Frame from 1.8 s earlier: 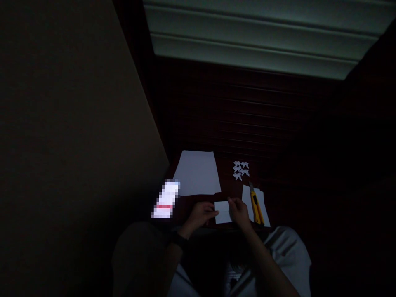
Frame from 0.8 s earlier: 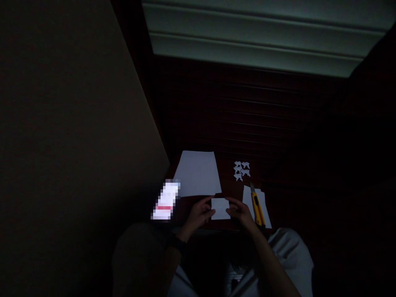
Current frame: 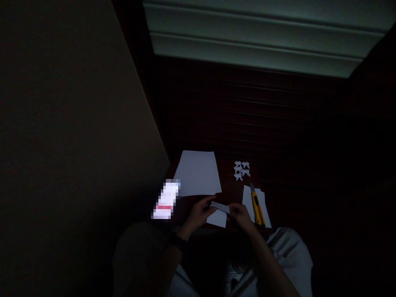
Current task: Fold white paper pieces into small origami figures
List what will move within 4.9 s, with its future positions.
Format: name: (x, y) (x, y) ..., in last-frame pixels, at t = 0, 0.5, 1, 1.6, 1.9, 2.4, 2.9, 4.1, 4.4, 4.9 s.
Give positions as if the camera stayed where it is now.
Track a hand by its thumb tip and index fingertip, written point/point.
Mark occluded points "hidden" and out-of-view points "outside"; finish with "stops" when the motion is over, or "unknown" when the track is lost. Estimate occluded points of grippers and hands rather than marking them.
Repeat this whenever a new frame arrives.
left hand: (216, 208)/(216, 197) (213, 204)/(212, 212) (211, 205)/(213, 211) (210, 207)/(214, 207) (214, 206)/(215, 208) (214, 206)/(215, 210) (211, 202)/(215, 206) (216, 208)/(218, 210) (218, 207)/(220, 207) (214, 207)/(216, 207)

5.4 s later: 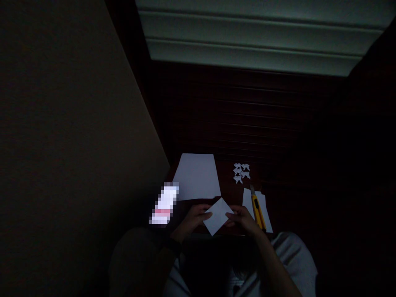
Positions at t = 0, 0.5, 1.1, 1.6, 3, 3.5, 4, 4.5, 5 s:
small white folded paper: (218, 215) (216, 220) (217, 205) (215, 204) (225, 206) (224, 208) (227, 203) stops
left hand: (212, 213)/(214, 208) (211, 213)/(214, 209) (209, 206)/(206, 193) (217, 208)/(217, 207) (220, 208)/(219, 206) (219, 209)/(220, 207) (222, 210)/(222, 202) stops
right hand: (228, 215)/(224, 209) (230, 215)/(224, 210) (232, 209)/(227, 206) (227, 216)/(222, 207) (230, 206)/(231, 199) (228, 208)/(227, 207) (229, 205)/(229, 205) stops

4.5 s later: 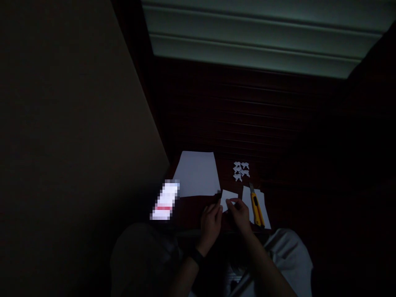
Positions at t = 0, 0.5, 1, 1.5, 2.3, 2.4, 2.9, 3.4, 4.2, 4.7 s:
small white folded paper: (228, 200) (227, 200) (225, 204) (223, 208) (222, 208) (222, 209) (222, 209) (224, 210) (224, 210) (224, 216)
left hand: (221, 210)/(223, 199) (221, 209)/(222, 201) (220, 203)/(221, 204) (220, 205)/(220, 210) (218, 207)/(219, 211) (217, 207)/(218, 210) (218, 208)/(218, 211) (221, 211)/(220, 217) (222, 214)/(221, 220) (219, 207)/(220, 214)
right hand: (230, 202)/(229, 201) (230, 202)/(229, 202) (229, 204)/(228, 204) (226, 207)/(226, 206) (230, 204)/(231, 209) (231, 203)/(229, 207) (232, 203)/(229, 207) (233, 202)/(230, 206) (231, 204)/(232, 210) (228, 207)/(231, 212)

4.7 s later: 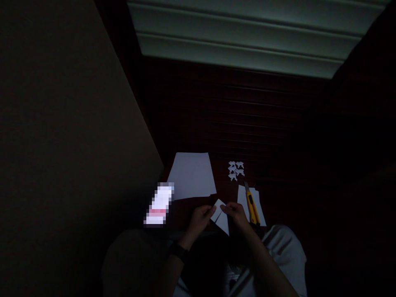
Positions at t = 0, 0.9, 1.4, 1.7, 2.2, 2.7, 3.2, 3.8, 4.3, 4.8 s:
small white folded paper: (220, 216) (213, 206) (212, 206) (212, 206) (213, 209) (215, 203) (214, 198) stops
right hand: (224, 207)/(227, 213) (224, 208)/(221, 214) (220, 207)/(221, 214) (220, 207)/(221, 214) (222, 209)/(222, 217) (222, 208)/(221, 214) (221, 210)/(220, 215) (219, 212)/(218, 218) stops

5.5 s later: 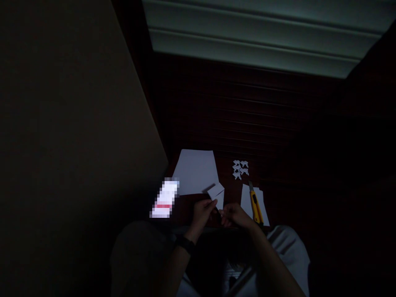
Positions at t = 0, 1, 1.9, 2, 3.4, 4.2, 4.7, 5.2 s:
small white folded paper: (217, 196) (217, 197) (219, 206) (219, 207) (219, 207) (219, 206) (218, 205) (219, 201)
left hand: (216, 202)/(218, 205) (216, 202)/(218, 207) (218, 204)/(219, 208) (218, 204)/(219, 210) (216, 205)/(215, 214) (217, 206)/(214, 214) (216, 204)/(214, 213) (218, 207)/(220, 214)
right hand: (222, 211)/(223, 217) (223, 209)/(223, 216) (225, 204)/(228, 212) (226, 203)/(228, 212) (225, 209)/(227, 219) (225, 206)/(227, 216) (223, 207)/(227, 217) (225, 204)/(227, 215)

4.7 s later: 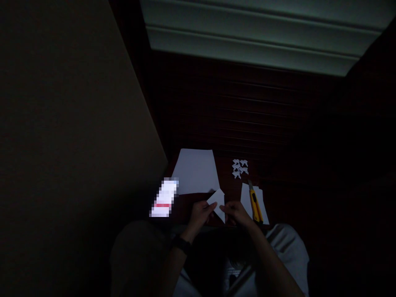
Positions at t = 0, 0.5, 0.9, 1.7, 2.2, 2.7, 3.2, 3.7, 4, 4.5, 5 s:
small white folded paper: (218, 204) (218, 201) (218, 200) (217, 198) (217, 197) (214, 195) (212, 196) (213, 196) (218, 199) (220, 205) (220, 208)
left hand: (215, 203)/(214, 212) (218, 206)/(220, 213) (216, 203)/(218, 213) (216, 202)/(217, 211) (219, 207)/(221, 214) (216, 204)/(218, 212) (215, 204)/(217, 212) (216, 204)/(218, 212) (220, 209)/(220, 218) (220, 214)/(220, 222) (219, 215)/(219, 221)

